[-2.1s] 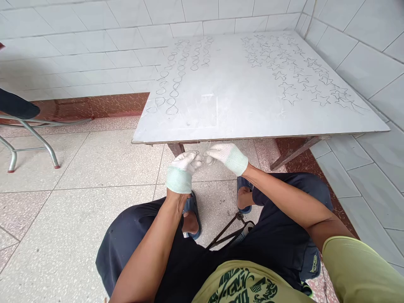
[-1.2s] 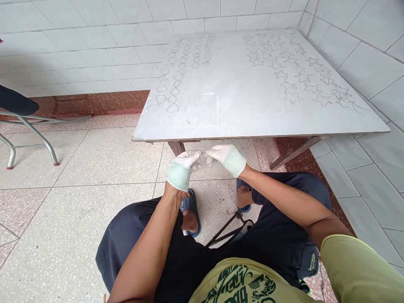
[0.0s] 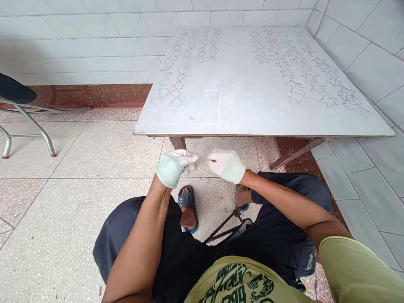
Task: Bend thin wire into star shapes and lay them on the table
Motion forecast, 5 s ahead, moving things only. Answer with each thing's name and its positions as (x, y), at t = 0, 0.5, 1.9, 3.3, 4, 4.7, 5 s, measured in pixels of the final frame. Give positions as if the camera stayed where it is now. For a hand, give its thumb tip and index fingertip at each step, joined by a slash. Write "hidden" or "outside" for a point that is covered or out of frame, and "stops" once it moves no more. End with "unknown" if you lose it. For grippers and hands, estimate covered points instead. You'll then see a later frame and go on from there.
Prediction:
thin wire star: (201, 162) (202, 161) (201, 154) (202, 151) (211, 124) (258, 81) (264, 68)
left hand: (203, 156)/(194, 163) (202, 158)/(195, 162) (196, 144)/(199, 142) (189, 143)/(193, 146) (168, 135)/(179, 139) (179, 139)/(185, 142) (182, 139)/(188, 142)
right hand: (206, 163)/(210, 168) (201, 157)/(206, 164) (208, 155)/(211, 162) (207, 148)/(211, 158) (221, 130)/(224, 138) (265, 81)/(270, 86) (265, 76)/(269, 84)

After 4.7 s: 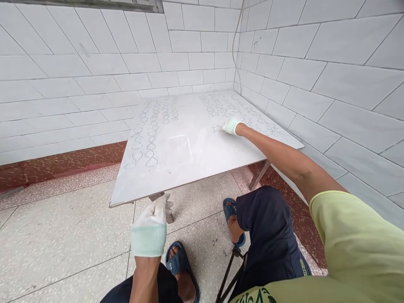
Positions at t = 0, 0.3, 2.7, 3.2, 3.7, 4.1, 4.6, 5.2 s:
thin wire star: (217, 129) (217, 120) stops
thin looped wire piece: (175, 115) (175, 115) hidden hidden (194, 158) (193, 161) (189, 164) (189, 166)
left hand: (164, 198)/(170, 198) (167, 197)/(172, 197) (176, 200)/(178, 199) (165, 200)/(168, 202) (176, 147)/(175, 150) (205, 125)/(201, 123) (219, 125)/(216, 124) (217, 125)/(214, 126)

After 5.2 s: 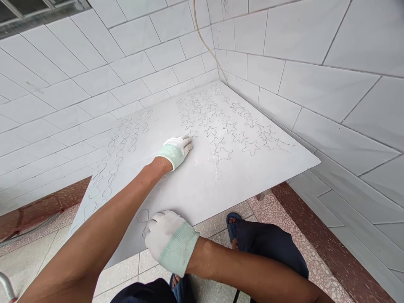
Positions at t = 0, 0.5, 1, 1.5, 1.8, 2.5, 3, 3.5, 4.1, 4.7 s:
thin looped wire piece: (145, 223) (148, 211) (138, 225) (103, 252) (115, 247) (100, 285) (91, 265) (115, 258) (112, 258) (116, 267)
left hand: (191, 143)/(191, 142) (143, 168)/(150, 164) (118, 226)/(135, 217) (86, 260)/(114, 243) (109, 256)/(118, 238) (88, 271)/(105, 265) (72, 278)/(93, 262) (112, 264)/(119, 246) (94, 273)/(110, 255) (108, 275)/(123, 260)
right hand: (152, 240)/(152, 241) (156, 208)/(150, 212) (134, 222)/(138, 224) (91, 247)/(105, 241) (107, 239)/(111, 241) (85, 280)/(106, 276) (93, 255)/(107, 256) (109, 263)/(111, 273) (119, 254)/(115, 244) (114, 264)/(126, 275)

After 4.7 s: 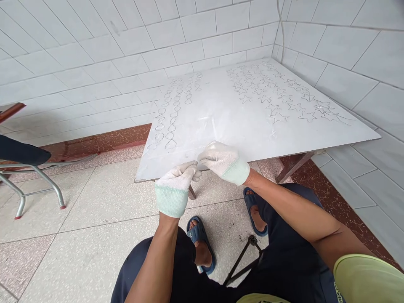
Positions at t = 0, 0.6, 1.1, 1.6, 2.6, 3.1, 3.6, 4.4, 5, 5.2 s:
thin looped wire piece: (198, 164) (199, 170) (201, 167) (205, 174) (203, 173) (205, 172) (206, 175) (202, 169) (200, 175) (201, 177)
left hand: (195, 166)/(197, 165) (193, 171)/(194, 169) (195, 170)/(197, 167) (198, 173)/(201, 170) (195, 169)/(197, 163) (201, 168)/(202, 162) (192, 178)/(200, 173) unknown
right hand: (200, 160)/(203, 172) (206, 165)/(200, 156) (204, 164)/(199, 161) (207, 170)/(205, 175) (200, 162)/(200, 168) (200, 160)/(211, 172) (206, 170)/(205, 174) (205, 160)/(210, 170) (207, 145)/(206, 164) (202, 160)/(208, 170)

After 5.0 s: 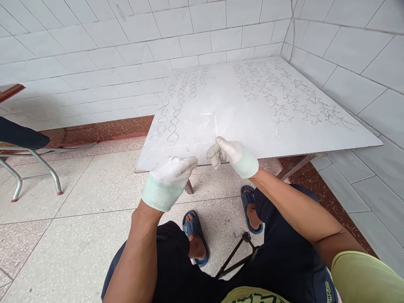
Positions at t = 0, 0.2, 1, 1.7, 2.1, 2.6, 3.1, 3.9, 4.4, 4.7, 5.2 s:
thin looped wire piece: (201, 169) (201, 171) (202, 167) (203, 164) (205, 161) (205, 165) (204, 169) (206, 167) (210, 169) (212, 171) (208, 169)
left hand: (190, 164)/(194, 169) (191, 164)/(195, 170) (192, 160)/(195, 162) (197, 158)/(201, 171) (202, 158)/(207, 162) (201, 159)/(208, 164) (195, 160)/(200, 170) (200, 163)/(204, 168) (206, 166)/(211, 172) (209, 168)/(212, 170) (203, 163)/(207, 169)
right hand: (209, 140)/(207, 159) (204, 154)/(209, 165) (204, 155)/(210, 167) (201, 155)/(210, 164) (204, 154)/(211, 163) (204, 156)/(210, 165) (205, 152)/(205, 159) (207, 160)/(209, 169) (211, 160)/(215, 170) (209, 160)/(213, 170) (208, 162)/(208, 167)

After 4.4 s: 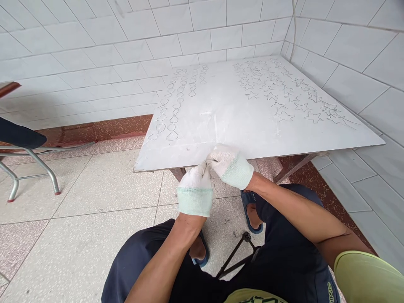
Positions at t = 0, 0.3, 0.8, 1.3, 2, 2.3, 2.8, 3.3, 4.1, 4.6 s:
thin looped wire piece: (210, 168) (213, 171) (209, 169) (214, 170) (204, 166) (201, 164) (204, 164) (205, 162) (202, 158) (198, 163)
left hand: (206, 166)/(211, 172) (209, 167)/(212, 170) (204, 162)/(207, 169) (208, 165)/(210, 164) (196, 160)/(196, 161) (198, 159)/(197, 160) (201, 162)/(200, 168) (204, 162)/(203, 171) (202, 161)/(200, 172) (193, 161)/(191, 171)
right hand: (212, 159)/(216, 170) (209, 159)/(213, 170) (209, 161)/(208, 166) (213, 163)/(214, 171) (205, 159)/(209, 163) (197, 168)/(204, 170) (211, 165)/(213, 169) (210, 162)/(212, 168) (204, 162)/(199, 169) (207, 153)/(202, 161)

